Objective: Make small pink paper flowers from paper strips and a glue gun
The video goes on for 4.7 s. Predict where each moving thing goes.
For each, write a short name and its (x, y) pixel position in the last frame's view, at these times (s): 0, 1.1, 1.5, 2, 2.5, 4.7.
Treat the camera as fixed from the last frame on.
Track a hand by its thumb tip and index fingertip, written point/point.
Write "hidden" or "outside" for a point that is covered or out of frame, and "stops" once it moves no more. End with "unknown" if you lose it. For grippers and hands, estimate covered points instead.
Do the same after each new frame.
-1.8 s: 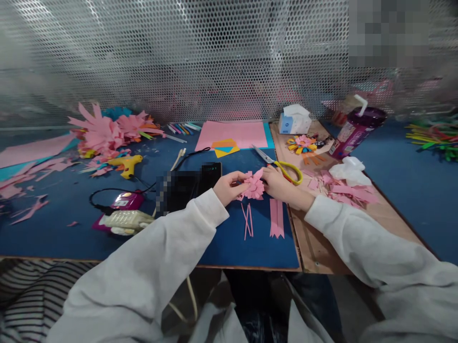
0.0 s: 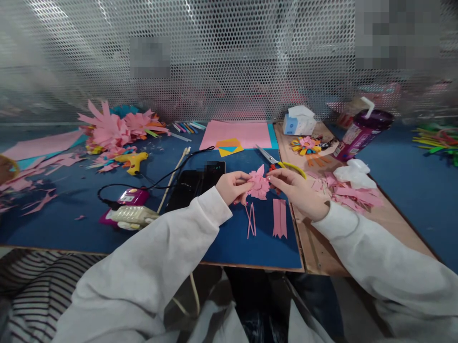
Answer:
pink paper flower: (258, 187) (257, 184) (257, 184) (260, 188) (261, 191) (240, 173)
yellow glue gun: (133, 160) (133, 160) (133, 160) (133, 160) (133, 160) (134, 90)
left hand: (255, 184)/(253, 183) (253, 182)/(251, 180) (252, 180)/(251, 179) (255, 186)/(254, 184) (257, 191)/(256, 188) (149, 99)/(138, 97)
right hand: (270, 177)/(269, 177) (269, 198)/(259, 194) (270, 188)/(267, 175) (269, 178)/(268, 182) (267, 180)/(267, 184) (284, 166)/(279, 162)

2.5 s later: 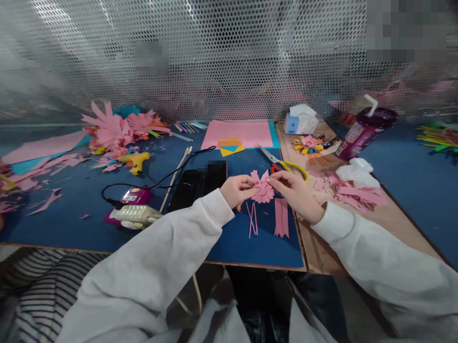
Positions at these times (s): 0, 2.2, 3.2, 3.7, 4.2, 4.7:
pink paper flower: (263, 191) (242, 172) stops
yellow glue gun: (135, 160) (137, 91) (294, 130) (309, 116) (323, 110) (320, 117)
left hand: (258, 190)/(258, 187) (151, 99)/(140, 97) (259, 228)/(249, 218) (255, 188)/(253, 172) (262, 182)/(260, 172) (257, 165)/(254, 161)
right hand: (269, 179)/(269, 183) (285, 165)/(280, 161) (262, 142)/(261, 148) (266, 130)/(259, 141) (277, 121)/(267, 134) (281, 123)/(281, 140)

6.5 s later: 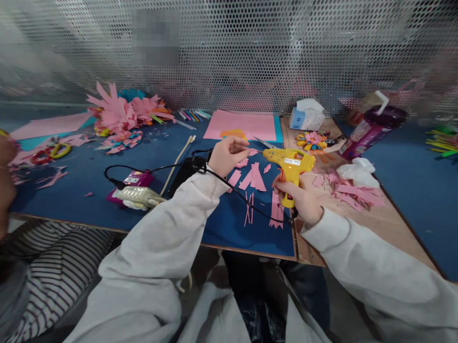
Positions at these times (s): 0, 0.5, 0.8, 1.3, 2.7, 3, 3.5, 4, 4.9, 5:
pink paper flower: (242, 162) (242, 162) (242, 162) (242, 162) (242, 162) (242, 162) (242, 162) (242, 160) (260, 171) (261, 172)
yellow glue gun: (290, 164) (291, 163) (291, 163) (290, 164) hidden (171, 144) stops
small pink paper leaf: (252, 152) (253, 151) (253, 150) (251, 149) hidden hidden (254, 151) (278, 154) stops
left hand: (251, 153)/(247, 146) (250, 153)/(247, 146) (250, 153)/(247, 146) (248, 150)/(245, 144) (225, 140)/(225, 136) unknown

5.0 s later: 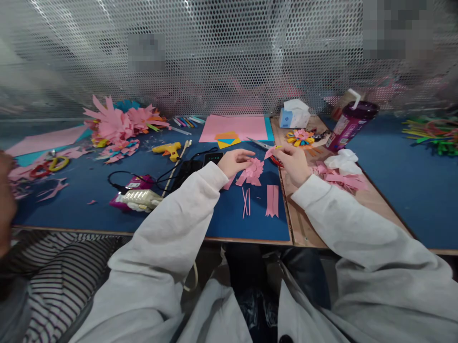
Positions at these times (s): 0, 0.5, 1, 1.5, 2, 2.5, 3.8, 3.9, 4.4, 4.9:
right hand: (272, 151)/(273, 157) (268, 154)/(268, 158) (268, 155)/(268, 160) (267, 155)/(269, 161) (266, 156)/(268, 161) (265, 156)/(267, 161) (267, 155)/(265, 159) (267, 157)/(263, 159) (259, 163)/(266, 162) (260, 163)/(265, 164)

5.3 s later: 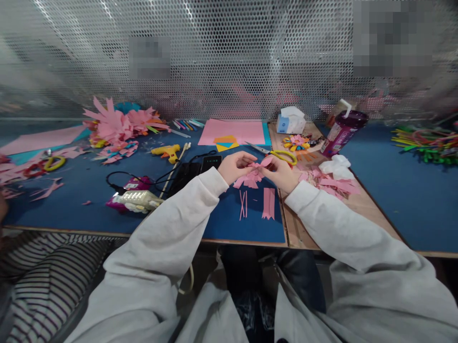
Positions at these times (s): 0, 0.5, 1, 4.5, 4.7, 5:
pink paper flower: (254, 173) (254, 172) (255, 174) (237, 157) (239, 158) (241, 160)
small pink paper leaf: (265, 161) (263, 160) (264, 162) (245, 149) (247, 149) (250, 151)
left hand: (257, 170)/(256, 161) (254, 168)/(253, 158) (255, 170)/(254, 162) (235, 159)/(233, 159) (236, 160)/(234, 160) (239, 162)/(236, 161)
right hand: (258, 167)/(261, 168) (256, 166)/(262, 167) (257, 167)/(261, 169) (320, 139)/(315, 140) unknown

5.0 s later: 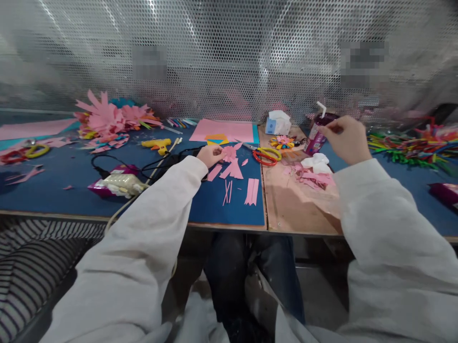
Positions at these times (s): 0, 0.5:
right hand: (321, 129)/(324, 134) (318, 136)/(321, 147)

